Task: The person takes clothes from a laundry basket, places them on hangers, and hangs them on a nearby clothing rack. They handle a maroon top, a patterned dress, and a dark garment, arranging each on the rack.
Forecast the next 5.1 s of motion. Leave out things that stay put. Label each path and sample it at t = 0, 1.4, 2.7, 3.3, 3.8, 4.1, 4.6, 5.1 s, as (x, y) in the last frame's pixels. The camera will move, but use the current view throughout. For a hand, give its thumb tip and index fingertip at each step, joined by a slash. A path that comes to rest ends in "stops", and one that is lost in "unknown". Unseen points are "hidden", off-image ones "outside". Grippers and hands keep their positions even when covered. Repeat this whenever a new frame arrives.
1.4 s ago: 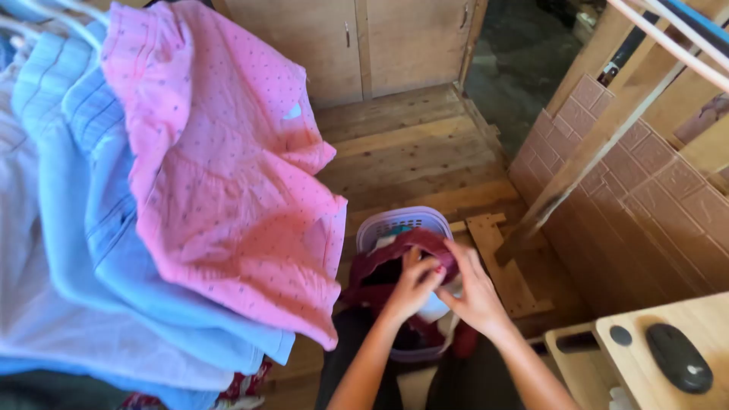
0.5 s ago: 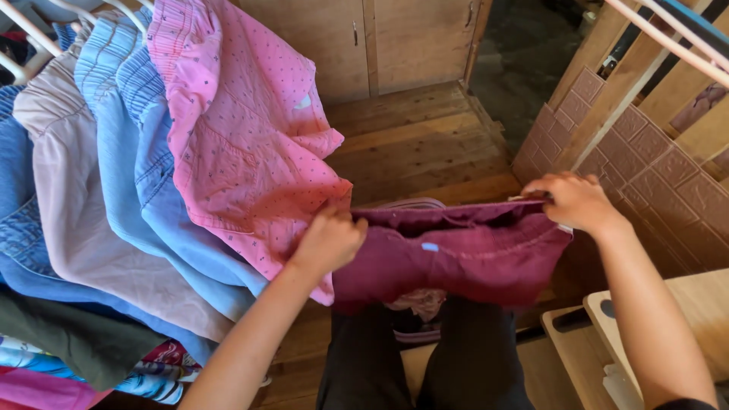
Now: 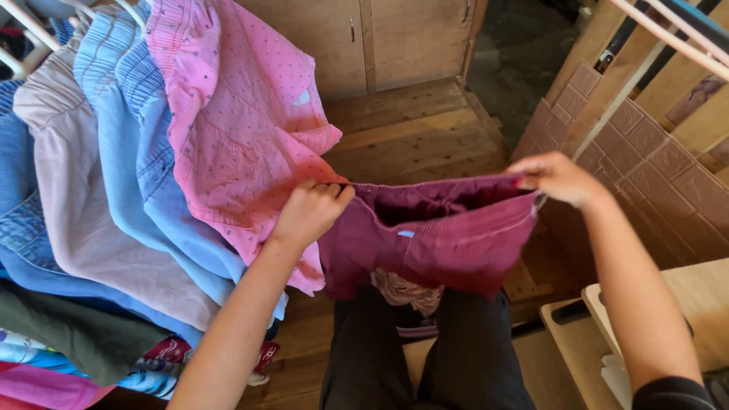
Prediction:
maroon shorts: (431, 237) (411, 254) (428, 323) (422, 337) (430, 327) (417, 330) (425, 328) (430, 330)
left hand: (334, 198)/(343, 195) (388, 190)/(400, 177) (414, 301)/(414, 291) (382, 332)/(385, 314) (387, 291)/(388, 282) (348, 296)/(362, 290) (414, 305)/(407, 289) (390, 284)/(394, 286)
right hand: (522, 186)/(503, 172) (416, 188)/(419, 188) (442, 307)/(439, 277) (444, 340)/(445, 293) (442, 312)/(446, 309) (470, 302)/(463, 300) (465, 294)/(458, 295) (467, 275)/(471, 265)

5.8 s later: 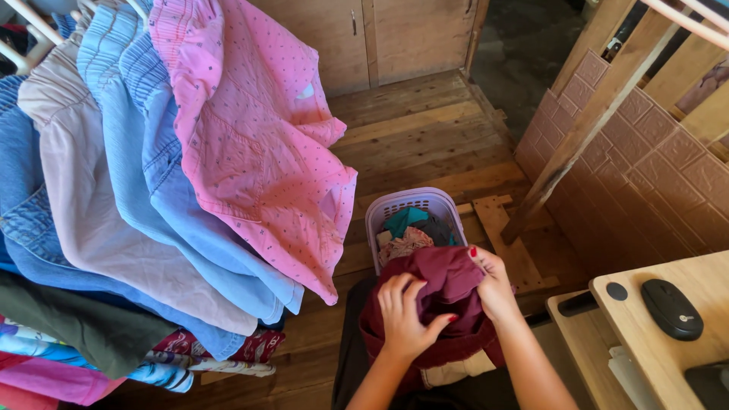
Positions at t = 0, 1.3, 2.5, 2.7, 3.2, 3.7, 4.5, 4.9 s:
maroon shorts: (435, 313) (433, 302) (420, 288) (434, 287) (412, 283) (446, 305) (449, 311) (454, 301)
left hand: (453, 315)/(421, 283) (379, 247)/(377, 251) (429, 276)/(431, 258) (425, 285)/(427, 270) (461, 297)/(449, 300) (434, 303)/(409, 301) (414, 347)/(408, 358) (451, 370)/(431, 371)
right hand: (457, 261)/(450, 264) (496, 245)/(512, 252) (448, 283)/(448, 287) (473, 273)/(469, 283) (454, 296)/(440, 279) (498, 297)/(504, 308) (506, 331)/(515, 315) (507, 269)/(516, 272)

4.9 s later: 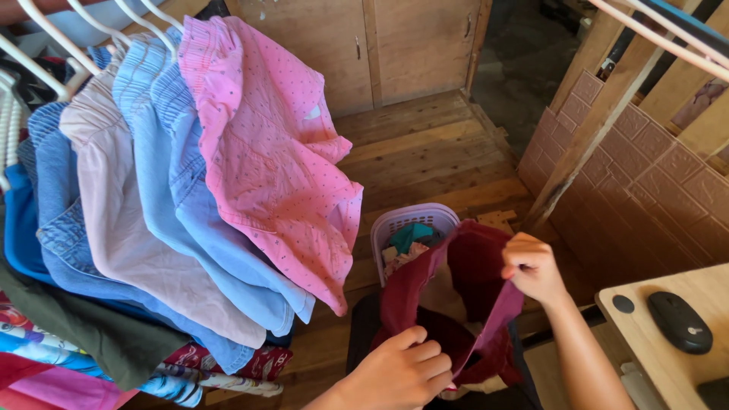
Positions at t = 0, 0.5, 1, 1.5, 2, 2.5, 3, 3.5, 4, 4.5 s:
maroon shorts: (456, 307) (448, 319) (437, 306) (431, 277) (425, 327) (405, 337) (410, 336) (414, 333) (428, 326) (423, 329)
left hand: (454, 377)/(434, 378) (405, 338)/(401, 347) (441, 308)/(437, 299) (430, 258)/(423, 261) (365, 298)/(357, 296) (324, 322)/(319, 319) (409, 328)/(402, 321) (415, 316)/(406, 322) (390, 290)/(386, 307) (403, 281)/(400, 277)
right hand: (506, 276)/(516, 279) (507, 233)/(506, 254) (455, 230)/(448, 233) (438, 308)/(467, 273) (490, 281)/(484, 269) (465, 288)/(469, 299) (463, 284)/(463, 304) (472, 287)/(463, 287) (503, 267)/(506, 252) (453, 280)/(452, 284)

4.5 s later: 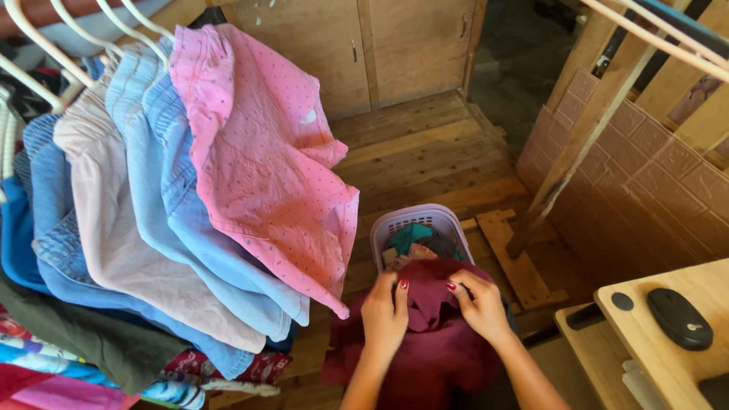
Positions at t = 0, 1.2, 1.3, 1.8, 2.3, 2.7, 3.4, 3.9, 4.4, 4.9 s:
maroon shorts: (421, 333) (428, 332) (428, 338) (423, 337) (445, 328) (444, 327) (430, 327) (431, 342) (416, 329) (386, 306)
left hand: (400, 285)/(398, 281) (405, 297)/(407, 294) (414, 289)/(417, 284) (461, 319)/(469, 289) (443, 323)/(439, 314) (462, 323)/(458, 290) (445, 320)/(467, 321) (432, 339)/(443, 355) (385, 307)/(392, 315) (357, 205)/(348, 199)
right hand: (451, 283)/(450, 287) (481, 265)/(479, 258) (457, 305)/(455, 291) (453, 307)/(462, 295) (515, 250)/(521, 243) (509, 245)/(515, 235) (451, 313)/(435, 289) (483, 334)/(483, 307) (447, 320)/(445, 290) (446, 353)/(441, 308)

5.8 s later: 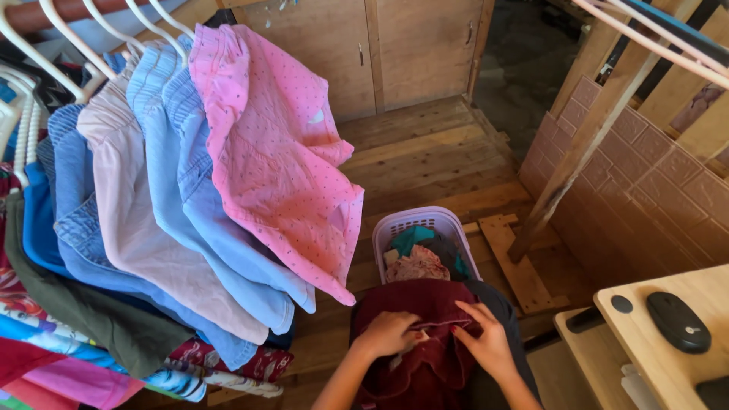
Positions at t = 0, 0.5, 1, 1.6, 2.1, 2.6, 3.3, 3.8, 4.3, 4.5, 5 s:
maroon shorts: (416, 336) (422, 340) (446, 298) (464, 260) (453, 235) (462, 223) (449, 261) (447, 271) (450, 274) (439, 268) (438, 282)
left hand: (419, 334)/(420, 323) (406, 308)/(423, 291) (359, 318)/(378, 288) (366, 236)/(380, 207) (360, 206)/(363, 193) (358, 249)/(376, 227) (442, 219)/(435, 222) (428, 272)/(427, 241) (445, 307)/(423, 258) (438, 314)/(416, 286) (430, 318)/(424, 293)
right hand: (455, 328)/(456, 301) (470, 317)/(453, 286) (534, 259)/(511, 234) (598, 192)/(576, 168) (583, 192)/(552, 195) (581, 224)/(539, 214) (436, 258)/(444, 246) (463, 233)/(460, 198) (465, 238)/(457, 206) (459, 241)/(450, 211) (447, 251)/(434, 226)

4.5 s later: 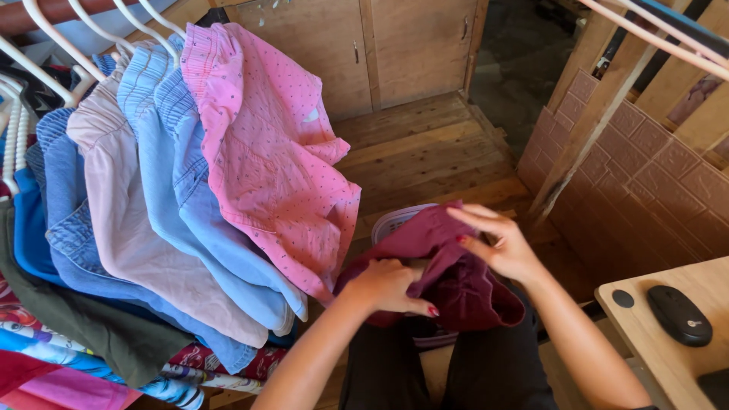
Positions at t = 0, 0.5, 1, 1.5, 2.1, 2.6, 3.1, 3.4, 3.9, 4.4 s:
maroon shorts: (439, 268) (437, 282) (438, 288) (389, 256) (402, 267) (429, 257) (440, 229) (452, 247) (447, 289) (437, 333)
left hand: (438, 315)/(416, 286) (431, 318)/(424, 293) (437, 246)/(436, 222) (360, 201)/(369, 190) (360, 186)/(365, 176) (378, 243)/(368, 192) (351, 211)/(355, 216) (340, 230)/(359, 193) (325, 260)/(343, 232) (341, 349)/(351, 334)
right hand: (458, 241)/(449, 210) (447, 251)/(433, 226) (436, 251)/(448, 211) (439, 284)/(437, 255) (445, 312)/(432, 260) (544, 228)/(522, 212) (552, 203)/(524, 205) (543, 191)/(543, 178) (546, 222)/(542, 201) (522, 335)/(518, 333)

